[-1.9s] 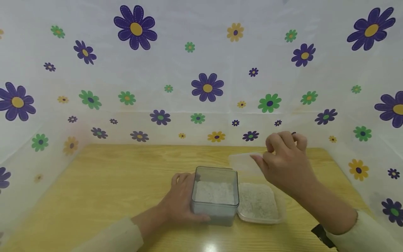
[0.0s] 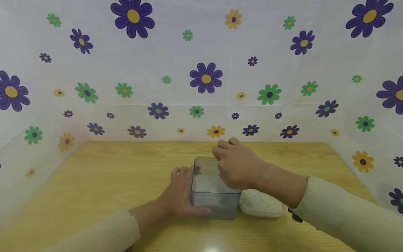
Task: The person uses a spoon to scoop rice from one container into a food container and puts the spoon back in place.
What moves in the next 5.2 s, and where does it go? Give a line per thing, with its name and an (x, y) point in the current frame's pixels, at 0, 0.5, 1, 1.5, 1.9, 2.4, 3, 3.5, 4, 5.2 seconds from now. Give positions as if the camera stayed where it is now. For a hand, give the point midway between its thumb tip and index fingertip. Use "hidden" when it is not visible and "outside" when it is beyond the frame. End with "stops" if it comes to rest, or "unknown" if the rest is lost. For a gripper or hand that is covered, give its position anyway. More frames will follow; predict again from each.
translucent plastic rice scoop: (217, 183) (215, 183) (215, 181) (214, 177) (216, 172) (235, 162) (267, 161) (272, 173) (271, 174) (206, 177)
right hand: (218, 168) (220, 173) (219, 175) (222, 173) (228, 167) (247, 157) (275, 158) (277, 169) (273, 162) (203, 161)

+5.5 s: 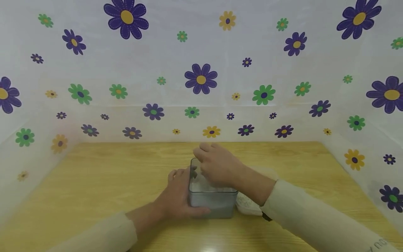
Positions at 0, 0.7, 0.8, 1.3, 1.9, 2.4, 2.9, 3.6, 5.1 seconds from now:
translucent plastic rice scoop: (203, 180) (205, 182) (205, 182) (205, 183) (206, 183) (205, 182) (209, 183) (209, 179) (214, 174)
right hand: (201, 166) (204, 169) (204, 169) (205, 170) (205, 169) (207, 168) (213, 172) (216, 170) (225, 169)

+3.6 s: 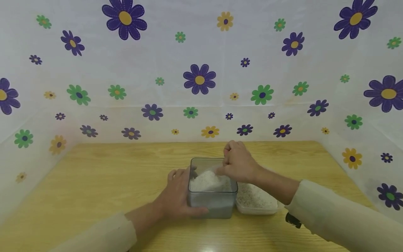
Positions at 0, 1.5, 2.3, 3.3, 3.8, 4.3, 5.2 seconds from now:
translucent plastic rice scoop: (208, 179) (213, 174) (230, 157) (273, 172) (274, 184) (269, 187) (268, 179)
right hand: (215, 170) (224, 169) (239, 154) (281, 168) (281, 176) (272, 174) (267, 170)

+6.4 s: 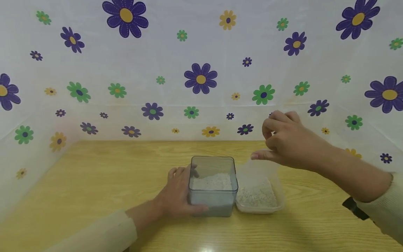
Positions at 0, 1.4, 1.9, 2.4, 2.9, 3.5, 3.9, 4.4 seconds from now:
translucent plastic rice scoop: (257, 170) (213, 184) (214, 183) (207, 183) (210, 180) (212, 176) (218, 170) (236, 159)
right hand: (255, 159) (210, 175) (214, 173) (210, 175) (213, 171) (223, 168) (232, 161) (249, 152)

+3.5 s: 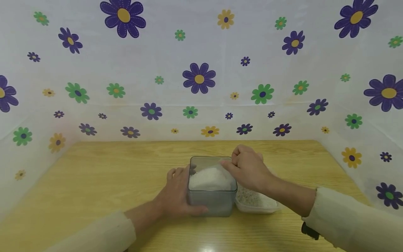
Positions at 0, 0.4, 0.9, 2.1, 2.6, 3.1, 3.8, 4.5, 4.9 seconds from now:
translucent plastic rice scoop: (210, 176) (217, 169) (235, 158) (258, 183) (266, 192) (272, 175) (257, 154) (207, 173) (198, 182)
right hand: (222, 167) (231, 161) (247, 152) (263, 176) (270, 180) (268, 165) (255, 141) (200, 158) (187, 168)

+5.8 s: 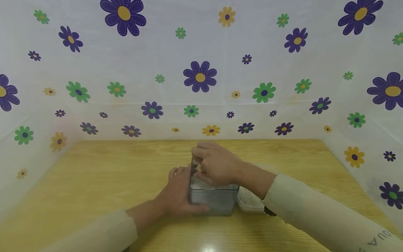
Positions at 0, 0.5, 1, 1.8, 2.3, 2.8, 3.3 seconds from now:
translucent plastic rice scoop: (201, 181) (203, 180) (208, 179) (215, 170) (226, 157) (257, 154) (272, 171)
right hand: (196, 172) (201, 168) (211, 169) (222, 158) (236, 150) (266, 150) (279, 164)

